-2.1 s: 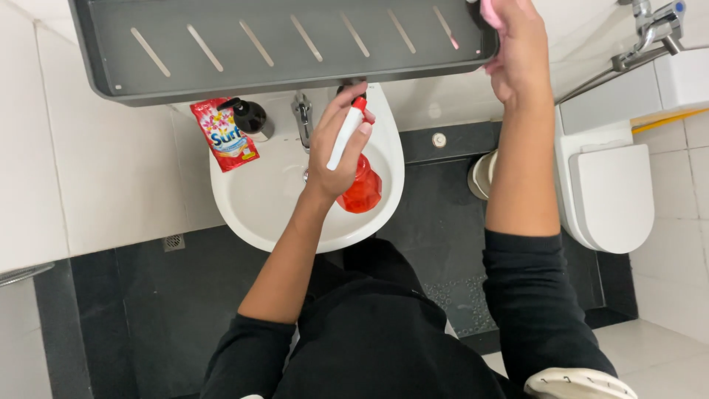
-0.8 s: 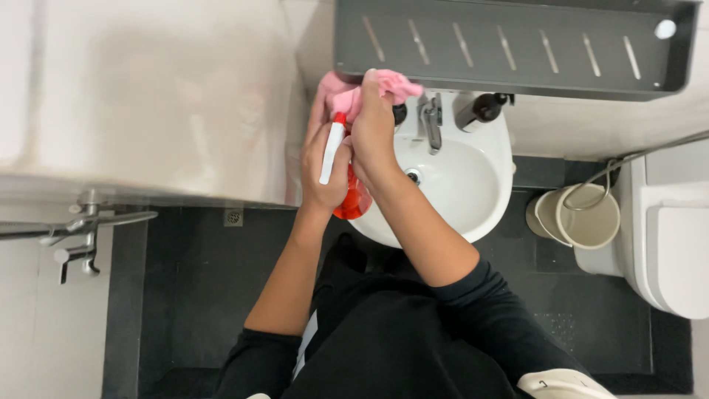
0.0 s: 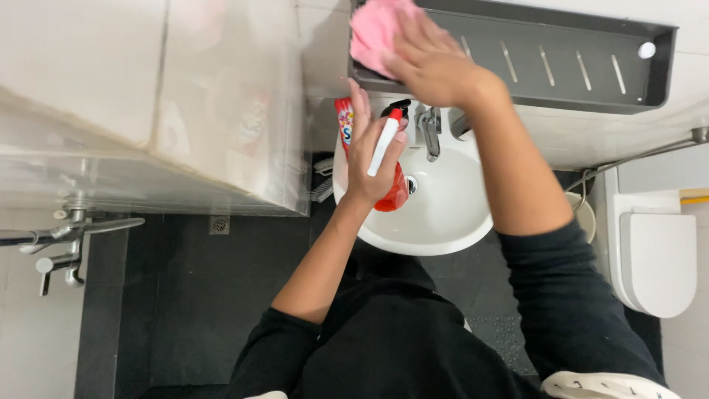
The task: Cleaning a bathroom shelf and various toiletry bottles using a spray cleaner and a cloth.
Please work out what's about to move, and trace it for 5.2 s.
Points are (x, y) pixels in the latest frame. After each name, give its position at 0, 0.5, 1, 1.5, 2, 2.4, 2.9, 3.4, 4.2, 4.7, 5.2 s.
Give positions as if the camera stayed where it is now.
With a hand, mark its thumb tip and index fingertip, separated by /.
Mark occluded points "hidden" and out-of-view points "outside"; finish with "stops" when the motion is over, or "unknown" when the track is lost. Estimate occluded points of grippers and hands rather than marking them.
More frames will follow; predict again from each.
pink cloth: (379, 35) (420, 31) (560, 55) (600, 62) (382, 22) (369, 46) (404, 59) (564, 78) (486, 224) (537, 179) hidden
red spray bottle with white trigger: (388, 177) (401, 168) (410, 159) (410, 156) (399, 165) (394, 172) (380, 176) (385, 175) (472, 224) (499, 178) (563, 163)
left hand: (398, 135)/(402, 127) (407, 129)/(410, 122) (407, 120)/(409, 109) (408, 117)/(408, 104) (405, 127)/(401, 105) (405, 128)/(407, 117) (397, 133)/(400, 124) (397, 131)/(397, 122) (493, 200)/(494, 182) (505, 175)/(507, 153) (558, 172)/(558, 131)
right hand: (395, 61)/(398, 26) (411, 70)/(398, 53) (550, 72)/(544, 80) (579, 82)/(585, 69) (357, 37)/(366, 30) (384, 37)/(396, 33) (421, 44)/(432, 33) (593, 68)/(606, 71) (491, 216)/(473, 203) (530, 174)/(523, 176) (520, 176)/(541, 157)

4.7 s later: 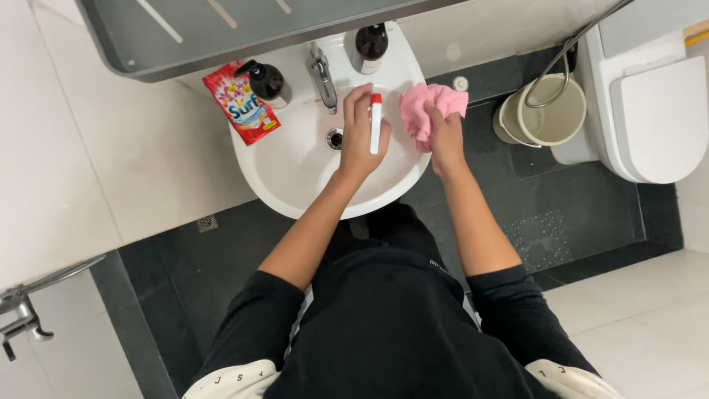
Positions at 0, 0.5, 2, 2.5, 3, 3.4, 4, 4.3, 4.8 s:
pink cloth: (430, 111) hidden (330, 113) stops
red spray bottle with white trigger: (376, 127) (445, 84) (376, 28) (372, 22) (400, 130) (395, 182) (393, 199) (383, 199) (381, 198)
brown pump bottle with white label: (370, 47) (370, 47) (345, 125) (341, 131) (353, 133) (359, 122) (370, 101) (370, 107) (379, 119)
left hand: (385, 120)/(375, 94) (445, 96)/(431, 44) (357, 118)/(331, 97) (352, 111)/(325, 84) (340, 95)/(339, 77) (341, 76)/(349, 58) (321, 61)/(357, 56) (329, 77)/(362, 79) (342, 89)/(375, 95)
right hand: (429, 104)/(427, 107) (415, 111)/(432, 81) (377, 103)/(384, 71) outside (389, 133)/(382, 102) (381, 171)/(380, 154) (394, 185)/(397, 171) (386, 185)/(389, 169) (389, 185)/(390, 168)

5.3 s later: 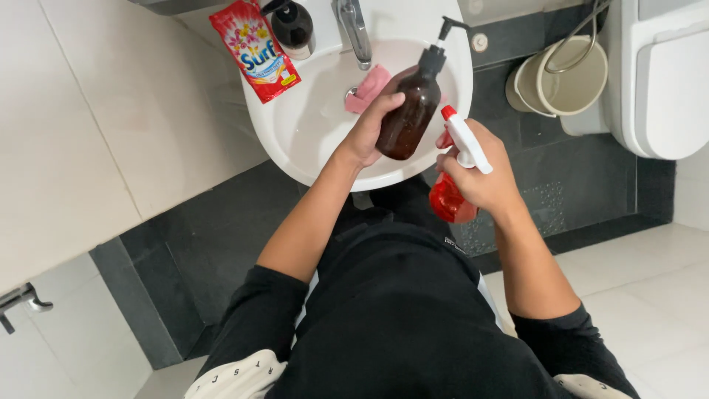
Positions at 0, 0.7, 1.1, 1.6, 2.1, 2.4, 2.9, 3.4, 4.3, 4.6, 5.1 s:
pink cloth: (368, 89) (368, 89) (368, 89) (371, 101) (355, 86) (356, 81) (350, 87) (369, 89) (327, 136) (340, 121) (358, 108)
red spray bottle with white trigger: (455, 181) (519, 116) outside (381, 19) stops
brown pump bottle with white label: (410, 113) (414, 89) (357, 136) (330, 128) (365, 106) (367, 118) (373, 125) (376, 122) (356, 74) (352, 53) (341, 91)
left hand: (404, 98)/(424, 77) (403, 72)/(427, 56) (348, 117)/(366, 108) (312, 105)/(339, 102) (353, 98)/(353, 76) (347, 90)/(347, 63) (342, 132)/(388, 147) (337, 111)/(385, 139) (341, 118)/(352, 102) (339, 97)/(349, 103) (337, 106)/(339, 91)
right hand: (445, 158)/(445, 137) (480, 110)/(482, 79) outside (373, 122)/(367, 99) (367, 88)/(378, 67) (369, 77)/(361, 67) (395, 67)/(363, 58) (418, 78)/(383, 72) (344, 137)/(352, 108) (354, 122)/(372, 90) (371, 103)/(375, 77)

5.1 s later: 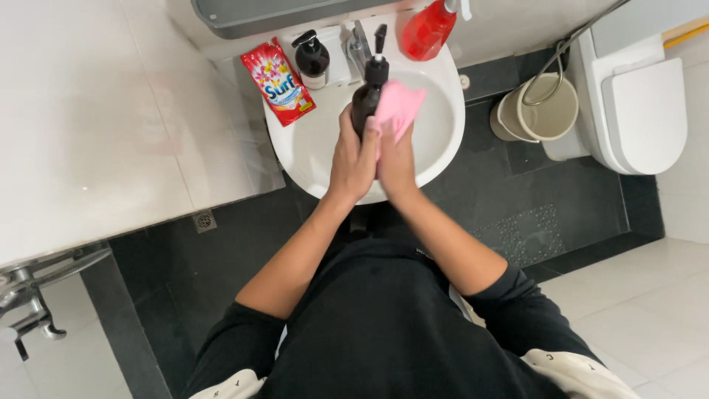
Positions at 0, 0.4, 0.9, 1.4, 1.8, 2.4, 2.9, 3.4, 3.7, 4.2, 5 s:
pink cloth: (397, 109) (381, 127) (399, 116) (412, 112) (435, 96) (431, 77) (388, 145) (426, 117) (419, 115) (396, 127) (405, 134)
brown pump bottle with white label: (368, 106) (371, 95) (377, 121) (387, 163) (397, 162) (387, 142) (374, 106) (396, 131) (395, 134) (380, 107) (377, 118)
left hand: (366, 117)/(364, 108) (356, 107)/(372, 114) (364, 108)/(379, 113) (399, 147)/(384, 122) (395, 186)/(408, 165) (382, 164)/(364, 113) (379, 120)/(365, 98) (372, 119)/(382, 101) (390, 121)/(386, 93) (362, 112)/(375, 95) (352, 99)/(376, 93)
right hand: (396, 114)/(396, 94) (378, 127)/(387, 101) (387, 120)/(383, 105) (403, 103)/(395, 97) (443, 75)/(429, 86) (437, 73)/(435, 56) (394, 136)/(393, 109) (417, 94)/(412, 94) (413, 107)/(404, 92) (392, 125)/(403, 98) (416, 130)/(404, 106)

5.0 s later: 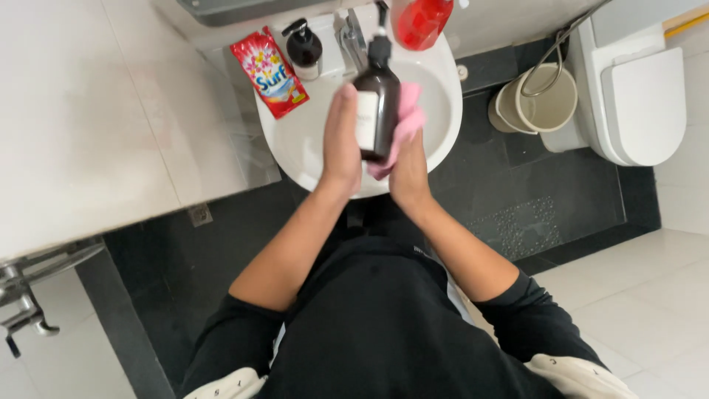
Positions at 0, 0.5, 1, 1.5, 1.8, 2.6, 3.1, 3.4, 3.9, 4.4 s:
pink cloth: (403, 127) (417, 120) (422, 144) (381, 138) (376, 125) (393, 128) (407, 127) (413, 109) (399, 137) (413, 131)
brown pump bottle with white label: (376, 111) (382, 148) (396, 107) outside hidden hidden hidden hidden hidden (214, 4)
left hand: (349, 91)/(374, 85) (376, 111)/(391, 100) (411, 126)/(373, 67) outside (387, 127)/(371, 97) (389, 141)/(376, 105) (362, 140)/(356, 126) (349, 115)/(347, 98) (346, 142)/(356, 116) (347, 125)/(331, 87)
right hand: (415, 123)/(403, 99) (440, 100)/(424, 95) (434, 118)/(423, 101) (395, 116)/(381, 108) (399, 113)/(376, 107) (405, 126)/(396, 117) (440, 121)/(434, 89) (464, 107)/(481, 52) (432, 116)/(432, 86) (465, 117)/(496, 89)

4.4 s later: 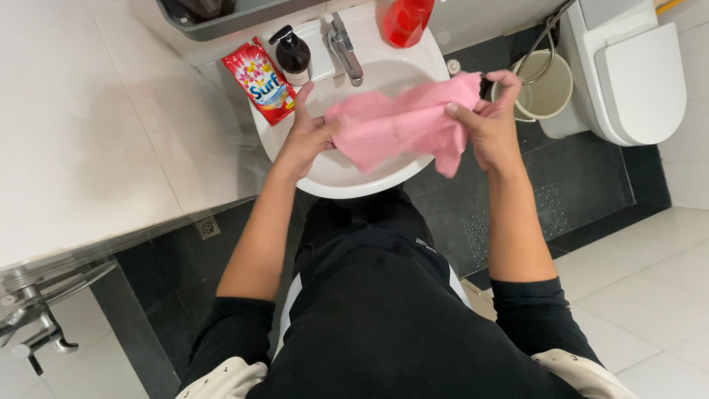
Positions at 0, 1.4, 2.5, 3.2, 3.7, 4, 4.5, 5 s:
pink cloth: (403, 124) (376, 106) (366, 140) (381, 137) (365, 135) (375, 137) (380, 148) (389, 144)
left hand: (339, 124)/(321, 87) (367, 115)/(367, 104) (329, 129)/(346, 127) (339, 123)/(350, 117) (350, 138)/(350, 122) (356, 137)/(357, 126) (391, 161)/(398, 156) (376, 145)/(372, 133)
right hand: (452, 106)/(481, 76) (376, 109)/(373, 111) (396, 123)/(382, 120) (421, 118)/(416, 119) (396, 134)/(388, 122) (403, 136)/(399, 120) (402, 139)/(401, 139) (389, 154)/(370, 171)

